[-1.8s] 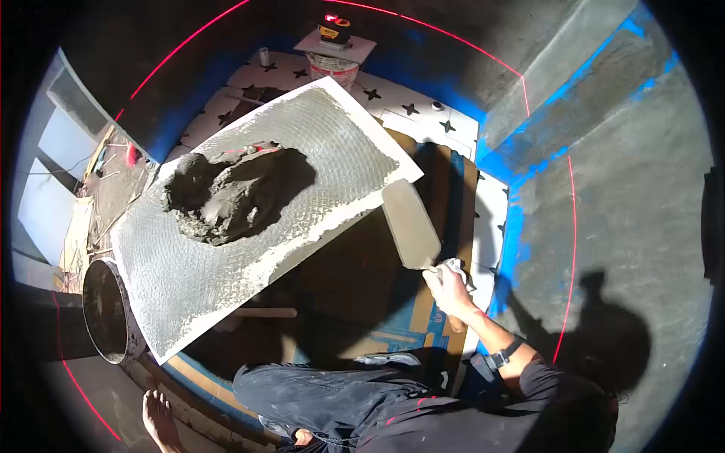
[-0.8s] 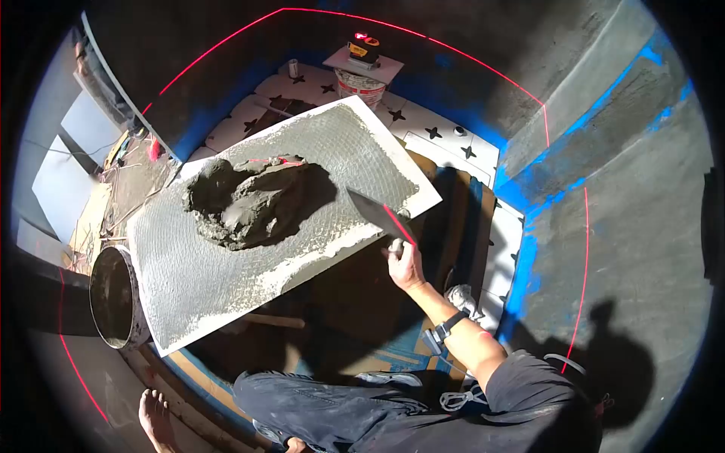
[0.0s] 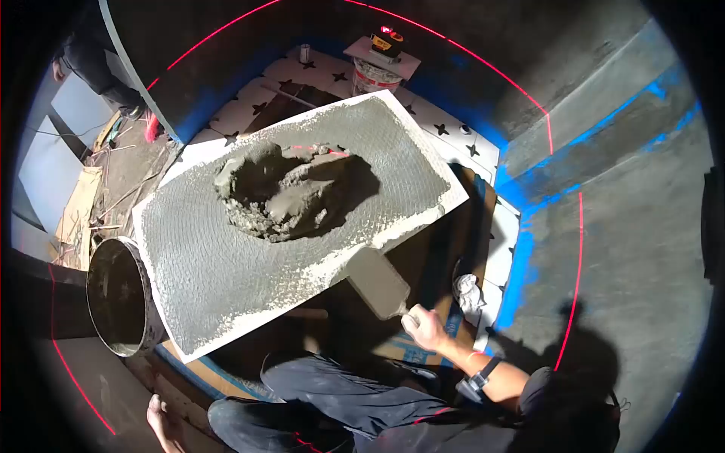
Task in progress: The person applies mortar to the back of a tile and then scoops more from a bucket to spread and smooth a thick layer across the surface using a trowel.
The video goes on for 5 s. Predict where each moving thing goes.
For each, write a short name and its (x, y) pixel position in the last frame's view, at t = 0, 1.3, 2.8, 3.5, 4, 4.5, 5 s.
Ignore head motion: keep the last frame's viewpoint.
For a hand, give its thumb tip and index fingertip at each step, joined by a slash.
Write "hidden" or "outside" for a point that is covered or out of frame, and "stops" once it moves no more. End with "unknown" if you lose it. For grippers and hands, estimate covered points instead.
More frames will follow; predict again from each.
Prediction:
steel trowel with wooden handle: (381, 285) (266, 200) (353, 161) (388, 191) (263, 209) (294, 125) (381, 169)
left hand: (153, 394)/(157, 398) (162, 372)/(161, 376) (195, 347)/(176, 343) (194, 349)/(167, 334) (219, 325)/(161, 285) (208, 319)/(167, 285) (197, 318)/(170, 291)
right hand: (404, 318)/(413, 320) (288, 227)/(302, 244) (384, 179)/(395, 184) (422, 225)/(426, 222) (295, 227)/(304, 232) (321, 141)/(328, 152) (434, 174)/(439, 170)

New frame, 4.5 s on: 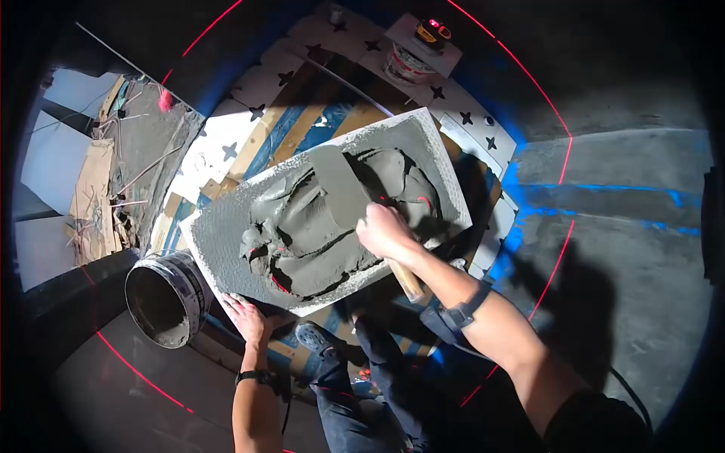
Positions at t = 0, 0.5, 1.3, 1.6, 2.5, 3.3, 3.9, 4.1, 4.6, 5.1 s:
steel trowel with wooden handle: (344, 193) (408, 220) (451, 210) (411, 256) (433, 249) (360, 223) (301, 280) (325, 282) (285, 280) (313, 305)
left hand: (269, 314)/(233, 294) (258, 312)/(232, 294) (267, 315)/(230, 294) (278, 319)/(234, 294) (259, 312)/(230, 294) (255, 323)/(223, 309) (254, 322)/(222, 309) (254, 324)/(223, 310) (241, 339)/(227, 323) (256, 250)/(255, 252)
right hand: (368, 219)/(371, 223) (446, 236)/(451, 231) (476, 231)/(478, 234) (440, 278)/(444, 284) (437, 284)/(439, 289) (367, 253)/(373, 258) (335, 300)/(345, 298) (330, 317)/(335, 321) (304, 313)/(314, 312) (330, 339)/(341, 337)

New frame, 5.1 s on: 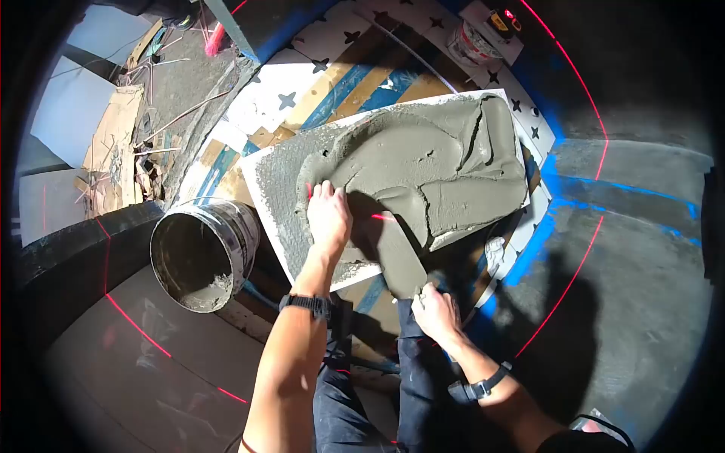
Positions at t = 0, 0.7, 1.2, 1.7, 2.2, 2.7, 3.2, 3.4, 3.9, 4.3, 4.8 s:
steel trowel with wooden handle: (400, 260) (434, 253) (397, 178) (388, 161) (331, 248) (330, 205) (327, 196) (302, 217) (313, 263) (343, 258) (329, 259)
left hand: (345, 195)/(341, 197) (274, 161)/(268, 164) (274, 360)/(263, 347) (288, 401)/(284, 399) (298, 407)/(297, 407) (300, 416)/(301, 416) (294, 414)/(294, 415) (297, 418)/(297, 416) (293, 413)/(295, 413) (292, 412)/(292, 411) (285, 413)/(285, 411)
right hand: (417, 297)/(426, 296) (452, 294)/(460, 296) (423, 217)/(434, 219) (429, 186)/(433, 183) (369, 278)/(377, 275) (333, 253)/(342, 256) (366, 226)/(371, 222) (307, 255)/(314, 261) (348, 280)/(357, 272) (371, 300)/(379, 297) (363, 289)/(369, 287)

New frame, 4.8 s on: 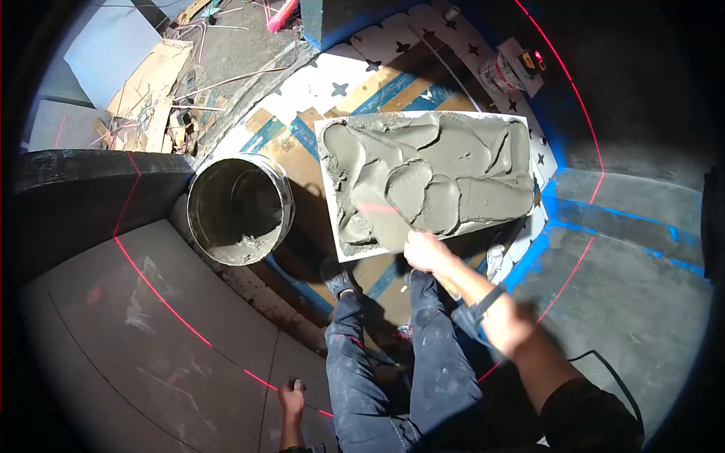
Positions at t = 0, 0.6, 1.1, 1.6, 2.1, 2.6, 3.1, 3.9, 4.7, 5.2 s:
steel trowel with wooden handle: (384, 221) (389, 262) (478, 236) (368, 253) (484, 245) (461, 255) (509, 233) (509, 236) (543, 206) (538, 202)
left hand: (298, 381)/(299, 380) (289, 376)/(290, 378) (289, 367)/(289, 370) (319, 353)/(313, 348) (288, 345)/(284, 342) (301, 343)/(295, 339) (320, 321)/(311, 317) (395, 332)/(381, 328) (448, 323)/(440, 324) (462, 325)/(454, 327)
right hand: (411, 249)/(415, 250) (408, 286)/(411, 289) (474, 260)/(473, 269) (389, 285)/(390, 285) (473, 270)/(475, 274) (452, 282)/(453, 287) (503, 259)/(503, 262) (506, 261)/(507, 266) (550, 227)/(551, 230) (551, 218)/(553, 220)

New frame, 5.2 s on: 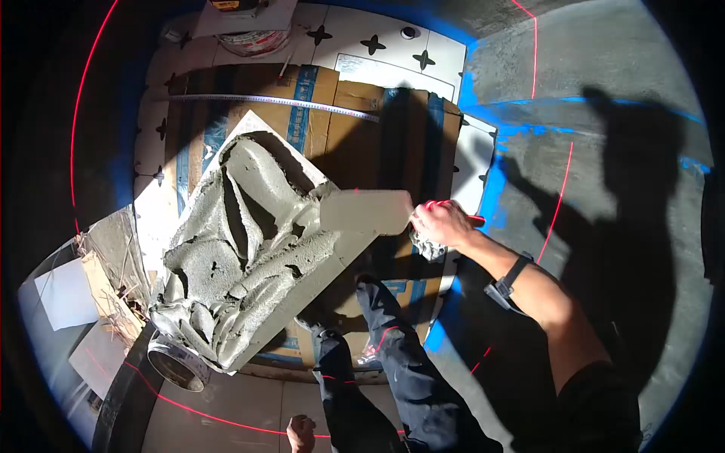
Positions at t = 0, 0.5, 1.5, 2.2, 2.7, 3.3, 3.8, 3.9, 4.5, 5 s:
steel trowel with wooden handle: (369, 212) (345, 144) (284, 91) (185, 160) (187, 135) (149, 266) (173, 155) (156, 184) (130, 283) (139, 240)
left hand: (306, 420)/(307, 418) (306, 420)/(307, 419) (314, 431)/(316, 428) (312, 420)/(324, 426) (319, 436)/(320, 436) (324, 452)/(317, 447) outside/(309, 452) (313, 452)/(316, 451) (297, 452)/(299, 452) (295, 450)/(297, 450)
right hand: (416, 216)/(425, 214) (390, 155)/(403, 155) (323, 93)/(339, 89) (216, 159)/(225, 148) (209, 139)/(226, 129) (165, 278)/(172, 266) (191, 171)/(199, 163) (171, 199)/(179, 189) (141, 295)/(147, 288) (149, 253)/(156, 247)

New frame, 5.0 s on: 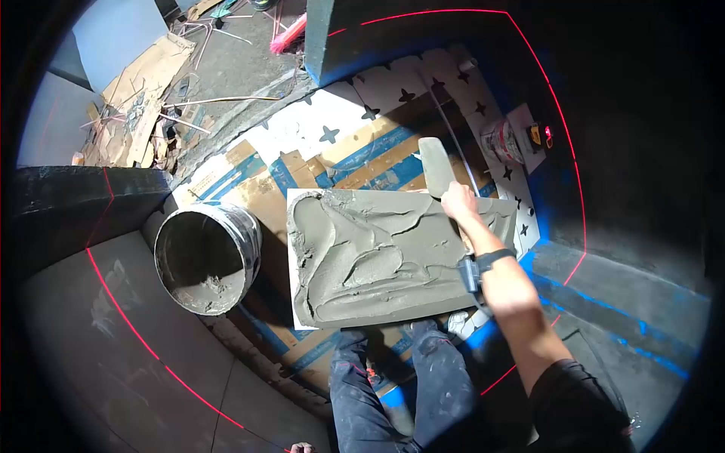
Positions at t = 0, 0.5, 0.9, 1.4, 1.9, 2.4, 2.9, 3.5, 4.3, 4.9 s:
steel trowel with wooden handle: (437, 169) (357, 168) (366, 202) (323, 219) (302, 216) (303, 286) (279, 324) (286, 365) (306, 345) (338, 303)
left hand: (308, 444)/(308, 445) (314, 444)/(315, 444) (306, 445)/(307, 445) (313, 444)/(314, 443) (324, 446)/(325, 446) (359, 442)/(360, 443) (391, 444)/(392, 444) (429, 443)/(431, 442) (444, 432)/(444, 431) (423, 440)/(428, 441)
right hand: (452, 193)/(453, 196) (375, 193)/(382, 193) (386, 240)/(391, 235) (353, 237)/(363, 235) (341, 228)/(341, 223) (343, 296)/(349, 288) (317, 329)/(324, 320) (312, 359)/(313, 351) (320, 333)/(323, 328) (380, 312)/(384, 301)

